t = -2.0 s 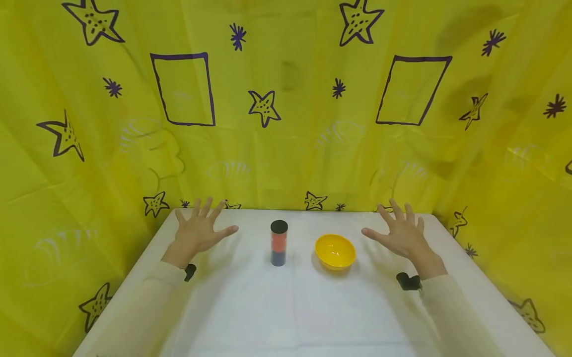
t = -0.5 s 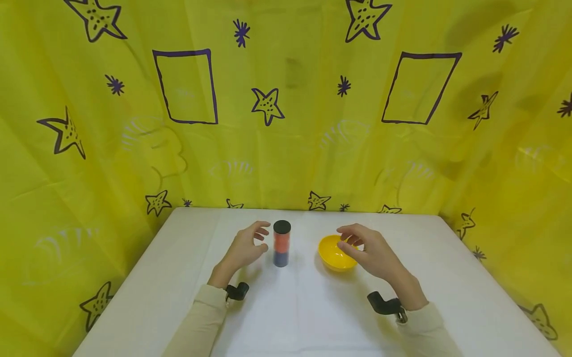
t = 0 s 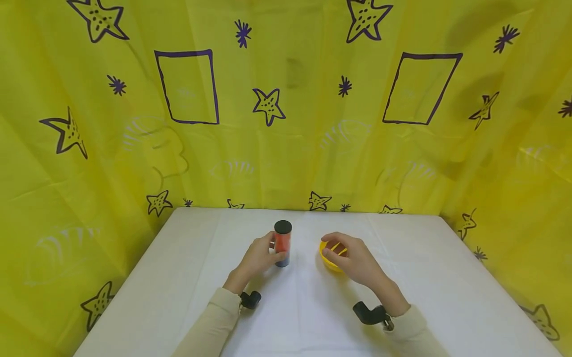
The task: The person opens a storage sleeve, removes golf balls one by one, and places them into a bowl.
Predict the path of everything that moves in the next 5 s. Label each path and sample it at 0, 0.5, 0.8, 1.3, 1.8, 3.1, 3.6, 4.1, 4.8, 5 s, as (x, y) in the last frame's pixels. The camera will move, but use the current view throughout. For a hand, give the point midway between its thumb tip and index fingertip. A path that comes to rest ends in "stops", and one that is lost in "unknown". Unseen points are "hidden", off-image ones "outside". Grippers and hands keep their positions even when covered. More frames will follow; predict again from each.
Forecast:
clear plastic tube: (282, 246) (288, 248) (293, 249) (300, 252) (298, 254) (283, 246) (278, 241) stops
black round cap: (283, 227) (293, 234) (306, 242) (318, 247) (318, 251) (315, 255) (308, 263) (301, 275) (301, 281) (300, 284)
orange golf ball: (282, 237) (289, 244) (298, 247) (308, 250) (307, 253) (291, 245) (286, 240) stops
orange golf ball: (282, 247) (286, 250) (291, 251) (296, 253) (293, 254) (278, 247) (272, 243) stops
blue golf ball: (282, 261) (283, 262) (282, 255) (285, 255) (282, 255) (268, 248) (263, 244) stops
left hand: (288, 247) (294, 253) (300, 252) (305, 256) (302, 258) (286, 252) (281, 246) stops
right hand: (326, 249) (321, 249) (319, 246) (319, 249) (319, 255) (318, 259) (311, 266) (305, 278) (305, 285) (305, 288)

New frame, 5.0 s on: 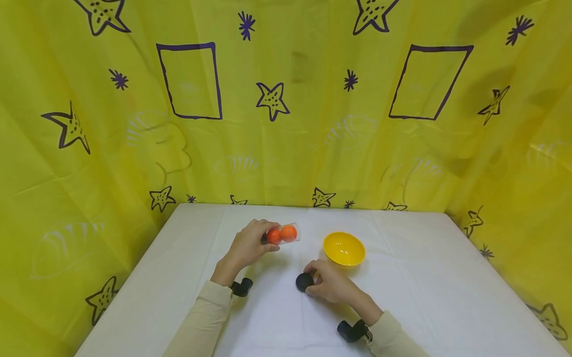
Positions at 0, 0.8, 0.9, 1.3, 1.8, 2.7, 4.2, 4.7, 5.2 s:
clear plastic tube: (281, 235) (281, 235) (281, 235) (282, 235) (287, 237) (293, 244) stops
orange golf ball: (289, 233) (290, 234) (290, 234) (291, 234) (299, 238) (304, 245) (316, 245) (320, 243) (322, 243)
orange golf ball: (274, 236) (275, 236) (275, 236) (276, 236) (282, 237) (287, 243) (299, 242) stops
blue golf ball: (265, 238) (264, 238) (264, 238) (265, 237) (269, 238) (276, 242) (282, 240) stops
left hand: (283, 239) (284, 239) (285, 239) (285, 238) (292, 241) (297, 246) stops
right hand: (309, 285) (309, 287) (309, 287) (309, 275) (315, 251) (316, 246) (319, 246) (321, 246) (324, 246)

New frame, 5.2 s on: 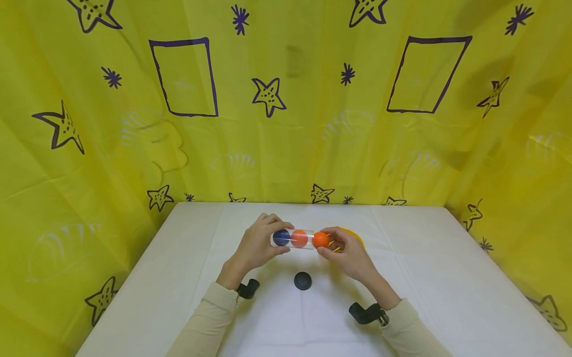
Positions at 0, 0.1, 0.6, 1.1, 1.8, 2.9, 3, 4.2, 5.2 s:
orange golf ball: (321, 240) (322, 239) (337, 229) (345, 228) (348, 233) (345, 243) (345, 243) (339, 252) (339, 252)
right hand: (323, 243) (324, 242) (340, 231) (349, 229) (352, 233) (350, 243) (350, 244) (333, 237) (322, 245)

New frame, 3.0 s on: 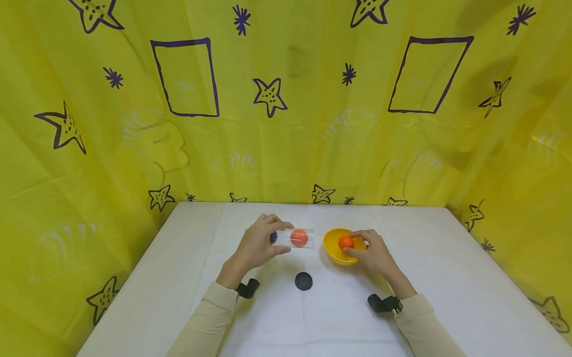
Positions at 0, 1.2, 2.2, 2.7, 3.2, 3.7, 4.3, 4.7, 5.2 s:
orange golf ball: (299, 238) (303, 240) (308, 241) (317, 242) (318, 242) (321, 242) (333, 238) (345, 231) (352, 230)
blue golf ball: (273, 237) (278, 238) (290, 239) (294, 240) (296, 239) (294, 238) (291, 237) stops
right hand: (351, 244) (334, 237) (323, 246) (324, 246) (324, 246) (324, 246) (337, 240) (348, 233) (356, 231)

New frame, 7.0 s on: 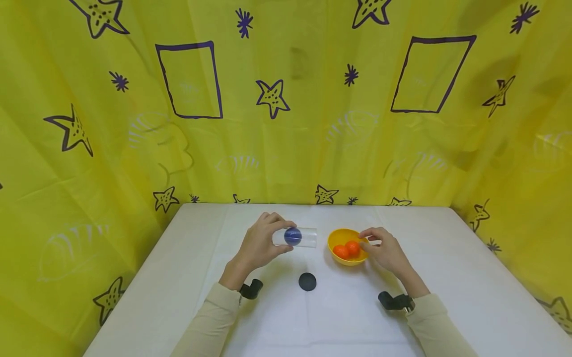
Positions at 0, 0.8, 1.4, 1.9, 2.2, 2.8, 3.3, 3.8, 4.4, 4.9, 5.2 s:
blue golf ball: (293, 236) (294, 237) (294, 237) (297, 240) (302, 242) (315, 245) (322, 245) (326, 246) (334, 238) (352, 226) (356, 226)
right hand: (363, 242) (364, 236) (354, 233) (330, 247) (326, 250) (326, 249) (328, 250) (328, 250) (338, 241) (357, 227) (361, 227)

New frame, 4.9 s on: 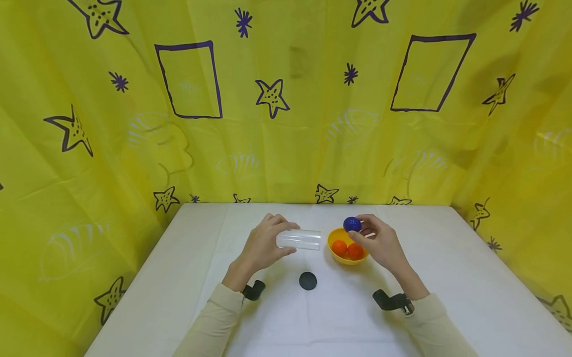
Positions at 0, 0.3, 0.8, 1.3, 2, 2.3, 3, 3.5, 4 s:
blue golf ball: (352, 225) (356, 225) (358, 229) (357, 234) (350, 238) (347, 241) stops
right hand: (357, 226) (361, 226) (363, 229) (362, 235) (362, 237) (363, 237) stops

